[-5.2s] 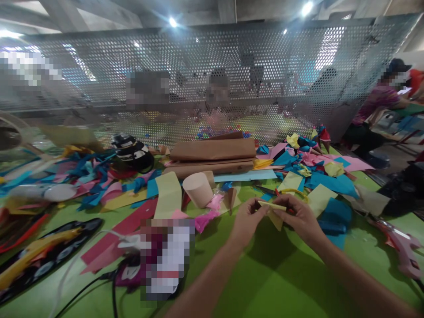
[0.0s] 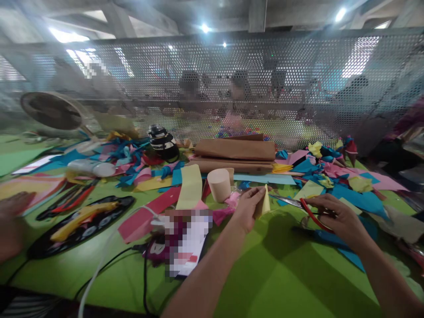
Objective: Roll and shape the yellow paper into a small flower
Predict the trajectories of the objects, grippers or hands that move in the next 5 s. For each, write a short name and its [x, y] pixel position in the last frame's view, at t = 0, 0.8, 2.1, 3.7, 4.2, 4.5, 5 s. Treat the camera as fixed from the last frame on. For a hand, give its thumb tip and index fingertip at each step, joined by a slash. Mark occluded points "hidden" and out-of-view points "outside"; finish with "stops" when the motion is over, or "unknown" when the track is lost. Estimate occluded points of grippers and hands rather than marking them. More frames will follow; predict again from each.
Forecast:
yellow folded paper: [266, 201] [265, 201] [264, 201] [263, 201] [270, 206] [275, 209] [283, 214]
red-handled scissors: [303, 207] [304, 207] [304, 208] [303, 208] [309, 207] [306, 205] [313, 206]
right hand: [319, 215]/[304, 201] [319, 215]/[304, 202] [321, 216]/[304, 203] [319, 217]/[304, 205] [323, 214]/[309, 202] [322, 214]/[306, 200] [306, 209]/[300, 207]

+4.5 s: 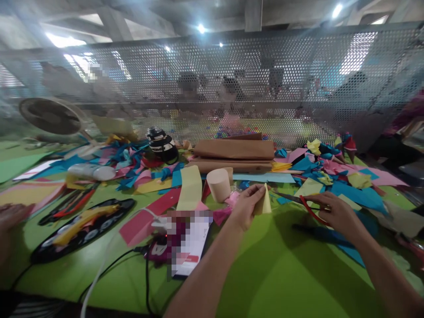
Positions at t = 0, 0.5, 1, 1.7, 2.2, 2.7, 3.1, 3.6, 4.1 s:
yellow folded paper: [274, 207] [282, 213] [288, 219] [287, 220] [285, 217] [281, 213] [288, 215] [291, 209] [293, 207]
red-handled scissors: [305, 202] [310, 203] [319, 199] stops
right hand: [322, 211]/[305, 198] [306, 207]/[300, 205] [295, 214]/[295, 219] [297, 217]/[297, 220] [303, 211]/[302, 214] [301, 215]/[303, 215] [294, 214]/[295, 219] [298, 210]/[297, 212] [299, 208]/[299, 210]

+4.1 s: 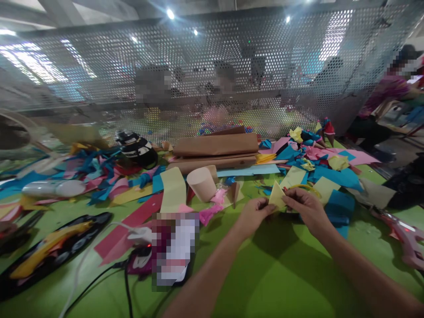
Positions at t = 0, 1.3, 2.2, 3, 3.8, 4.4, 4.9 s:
yellow folded paper: [277, 197] [274, 199] [276, 201] [259, 185] [257, 186] [278, 229] [280, 237]
blue utility knife: [336, 219] [336, 219] [336, 219] [306, 220] [310, 184] [301, 183] [289, 191]
left hand: [279, 206]/[275, 214] [267, 196]/[265, 197] [275, 201]/[271, 207] [260, 189]/[257, 193] [253, 187]/[252, 190] [272, 224]/[278, 217] [275, 242]/[276, 235]
right hand: [282, 197]/[283, 199] [278, 204]/[281, 205] [283, 199]/[281, 194] [320, 223]/[306, 214] [315, 188]/[310, 180] [304, 189]/[304, 178] [297, 200]/[294, 188]

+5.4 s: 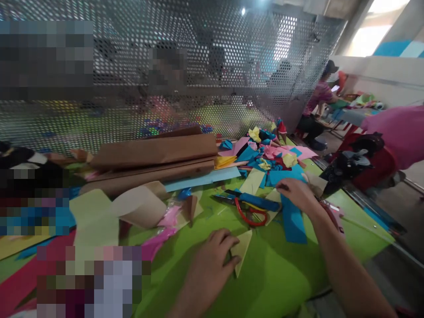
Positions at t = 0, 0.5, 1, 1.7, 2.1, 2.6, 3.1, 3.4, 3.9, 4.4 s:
yellow folded paper: [242, 249] [242, 249] [246, 254] [246, 254] [246, 254] [246, 254] [246, 254] [246, 254] [246, 254] [255, 259]
orange pencil: hidden hidden hidden hidden hidden hidden hidden [287, 178] [274, 188] [263, 238]
left hand: [236, 255]/[239, 245] [232, 261]/[241, 241] [233, 266]/[243, 246] [235, 260]/[241, 248] [236, 262]/[241, 247] [238, 261]/[241, 247] [238, 261]/[241, 248] [239, 259]/[241, 247] [243, 261]/[237, 248] [245, 260]/[244, 251]
right hand: [279, 189]/[276, 189] [277, 197]/[271, 194] [276, 195]/[269, 192] [280, 198]/[278, 197] [278, 189]/[272, 185] [278, 199]/[276, 197] [276, 197]/[275, 195] [279, 179]/[281, 177] [276, 198]/[277, 188] [265, 246]/[260, 238]

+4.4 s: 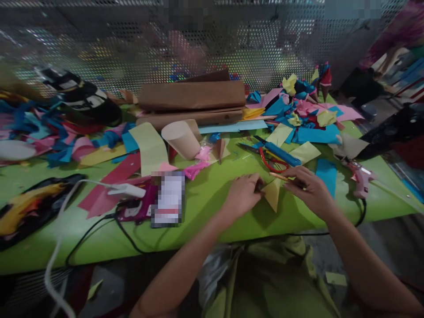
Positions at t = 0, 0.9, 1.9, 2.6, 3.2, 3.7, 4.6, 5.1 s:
yellow folded paper: [272, 193] [274, 196] [258, 177] [264, 177] [254, 171] [250, 171] [249, 178] [250, 181]
orange pencil: [284, 178] [284, 172] [262, 187] [268, 188] [263, 181] [260, 182] [262, 189] [263, 187]
left hand: [263, 193]/[262, 187] [269, 193]/[267, 185] [260, 181]/[253, 170] [265, 185]/[262, 183] [254, 177]/[251, 181] [254, 181]/[248, 180] [255, 185]/[255, 180] [257, 186]/[256, 182]
right hand: [284, 183]/[280, 178] [276, 179]/[278, 178] [272, 188]/[264, 185] [274, 166]/[274, 163] [297, 179]/[303, 158] [265, 189]/[261, 189] [266, 191]/[261, 191] [265, 188]/[264, 188]

